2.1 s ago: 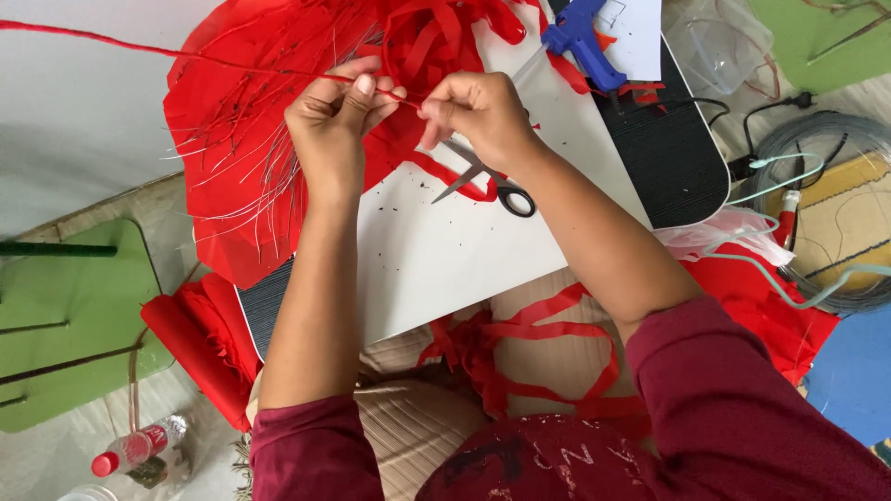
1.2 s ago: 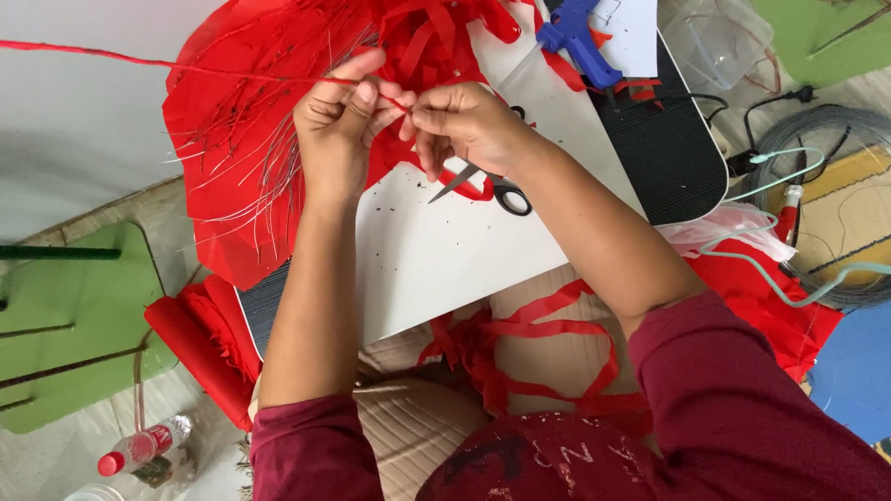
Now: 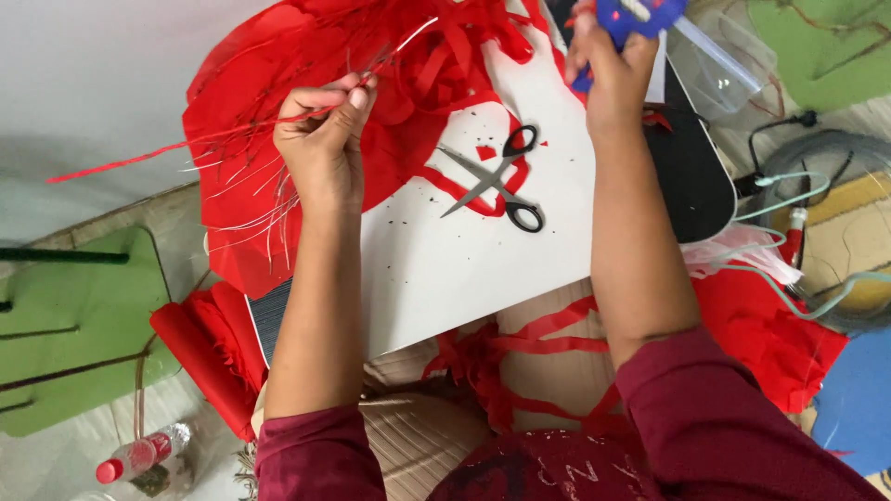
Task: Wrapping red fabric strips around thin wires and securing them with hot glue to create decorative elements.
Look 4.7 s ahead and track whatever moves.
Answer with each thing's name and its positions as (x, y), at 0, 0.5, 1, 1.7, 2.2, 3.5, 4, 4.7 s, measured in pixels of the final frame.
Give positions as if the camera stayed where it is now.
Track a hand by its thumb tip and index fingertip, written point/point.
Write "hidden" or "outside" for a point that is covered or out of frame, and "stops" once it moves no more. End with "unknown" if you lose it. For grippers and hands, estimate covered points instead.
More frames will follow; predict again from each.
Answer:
red fabric-wrapped wire: (251, 128) (276, 119) (276, 119) (285, 118) (288, 118) (291, 154) (273, 163) (271, 142)
blue hot glue gun: (626, 17) (507, 67) (504, 71) (506, 63) (599, 33) (587, 64) stops
left hand: (359, 95)/(343, 100) (359, 95)/(344, 97) (363, 97)/(348, 97) (364, 98)/(351, 99) (360, 93)/(346, 93) (389, 100)/(377, 102) (409, 113)/(390, 112) (392, 113)/(370, 114)
right hand: (585, 17)/(580, 21) (495, 100)/(500, 58) (494, 102)/(496, 49) (491, 94)/(498, 65) (567, 28)/(585, 26) (436, 95)/(414, 106) (427, 105)/(425, 106) (500, 49)/(445, 99)

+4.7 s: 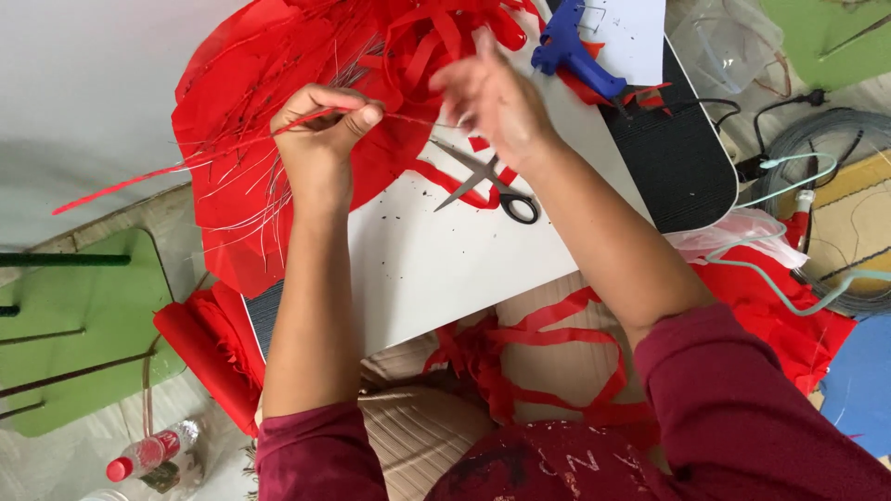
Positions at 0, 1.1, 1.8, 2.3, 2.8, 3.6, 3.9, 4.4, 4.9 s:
red fabric-wrapped wire: (258, 141) (212, 129) (461, 62) (494, 46) hidden hidden hidden hidden hidden
left hand: (381, 105)/(359, 108) (414, 129)/(398, 127) (436, 163)/(448, 124) (436, 144)/(449, 110) (335, 85)/(363, 84) (267, 139)/(242, 78) (292, 80)/(285, 63) (326, 103)/(426, 60) (296, 96)/(369, 32)
right hand: (491, 35)/(436, 89) (406, 138)/(418, 164) (501, 31)/(509, 48) (488, 60)/(470, 32) (537, 11)/(522, 22) (512, 32)/(501, 17) (522, 6)/(531, 63) (382, 180)/(368, 79) (436, 102)/(436, 86)

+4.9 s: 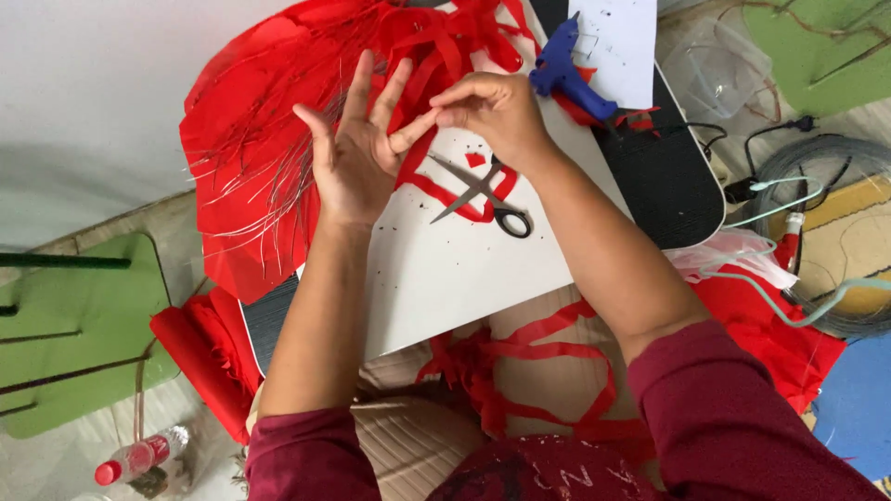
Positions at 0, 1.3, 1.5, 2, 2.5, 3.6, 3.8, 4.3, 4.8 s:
black-handled scissors: (480, 186) (480, 186) (480, 186) (480, 186) (480, 186) (480, 186) (480, 186) (480, 186) (409, 153)
red fabric strip: (452, 202) (452, 202) (452, 202) (452, 202) (452, 202) (449, 208) (451, 206) (460, 191) (387, 127)
left hand: (298, 110)/(370, 53) (461, 159)/(463, 134) (460, 161)/(458, 168) (363, 134)/(347, 114) (412, 132)/(395, 117) (416, 197)/(427, 193) (419, 192)/(432, 183) (392, 161)/(410, 163) (365, 108)/(362, 117)
right hand: (432, 119)/(432, 104) (521, 47)/(502, 76) (520, 40)/(528, 83) (512, 43)/(503, 55) (428, 148)/(429, 153) (756, 48)/(751, 19) (806, 69)/(840, 49) (803, 26)/(846, 26) (521, 59)/(514, 68)

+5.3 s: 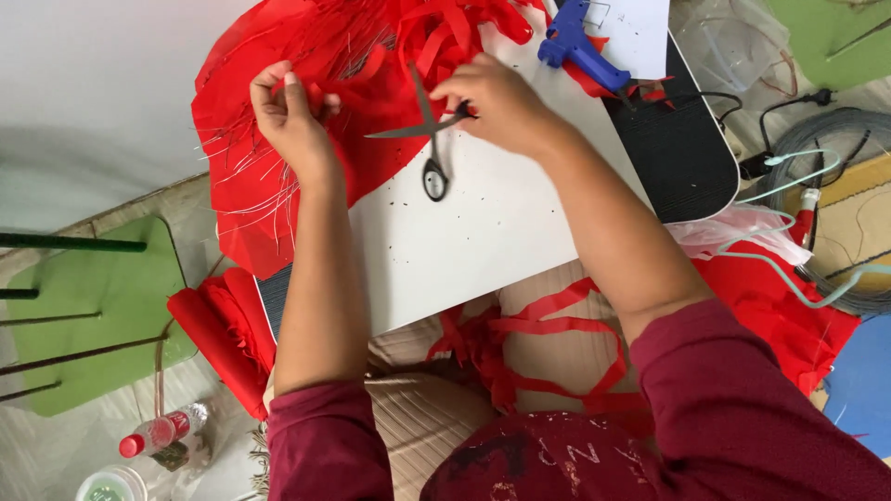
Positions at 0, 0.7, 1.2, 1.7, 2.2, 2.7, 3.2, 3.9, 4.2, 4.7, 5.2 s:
black-handled scissors: (430, 128) (451, 203) stops
red fabric strip: (355, 92) (438, 99) (473, 106) (432, 140) (462, 53) (435, 68) (457, 115) (466, 80) (490, 82) stops
thin bare metal wire: hidden hidden hidden hidden hidden hidden hidden hidden hidden (338, 231) (306, 239)
left hand: (286, 77)/(288, 71) (437, 106)/(423, 62) (352, 117)/(321, 92) (424, 122)/(433, 84) (335, 96)/(319, 88) (400, 118)/(418, 106) (352, 103)/(342, 99) (307, 71)/(317, 65) (345, 101)/(346, 77) (307, 155)/(310, 145) (274, 238)/(270, 236)
right hand: (456, 122)/(435, 102) (448, 104)/(448, 99) (526, 16)/outside (435, 117)/(423, 100) (514, 25)/outside (461, 56)/outside (447, 89)/(495, 109) (460, 84)/(460, 89) (397, 142)/(404, 122) (384, 198)/(387, 199) (417, 110)/(407, 105)

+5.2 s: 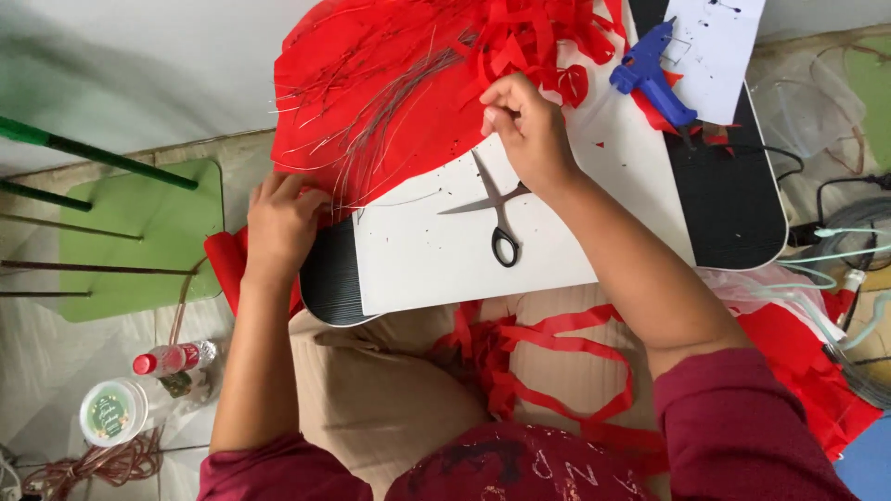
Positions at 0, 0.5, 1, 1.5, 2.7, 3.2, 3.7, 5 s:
blue hot glue gun: (645, 70) (645, 70) (645, 70) (645, 70) (645, 70) (645, 70) (645, 70) (723, 52)
thin bare metal wire: (355, 210) (329, 254) (449, 107) (445, 110) (420, 103) (420, 97) (432, 101) (478, 169)
left hand: (327, 203)/(324, 200) (314, 286)/(322, 276) (495, 116)/(484, 101) (481, 114)/(479, 110) (414, 82)/(454, 89) (416, 83)/(452, 85) (433, 103)/(450, 92) (495, 188)/(494, 164)
right hand: (492, 109)/(485, 103) (487, 110)/(481, 125) (488, 104)/(498, 148) (490, 103)/(506, 135) (562, 77)/(546, 82) (593, 55)/(581, 56) (689, 20)/(723, 9) (717, 18)/(730, 18)

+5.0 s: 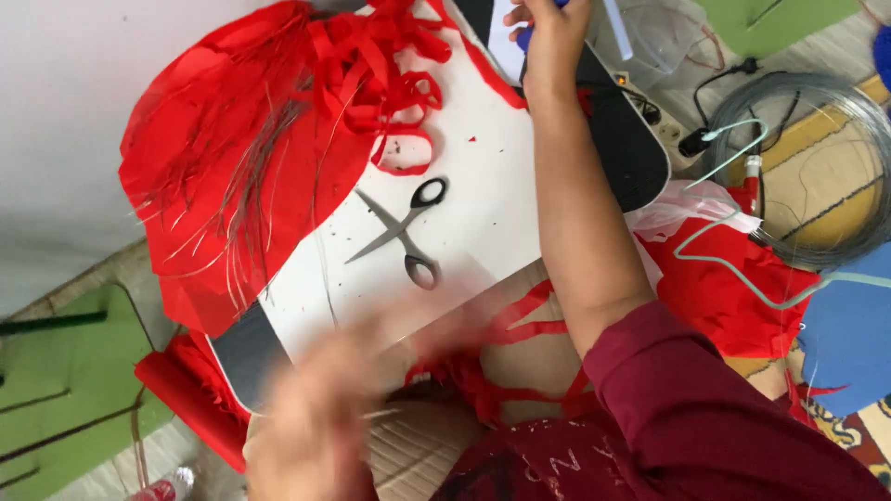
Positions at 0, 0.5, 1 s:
blue hot glue gun: (543, 17) (550, 3) outside

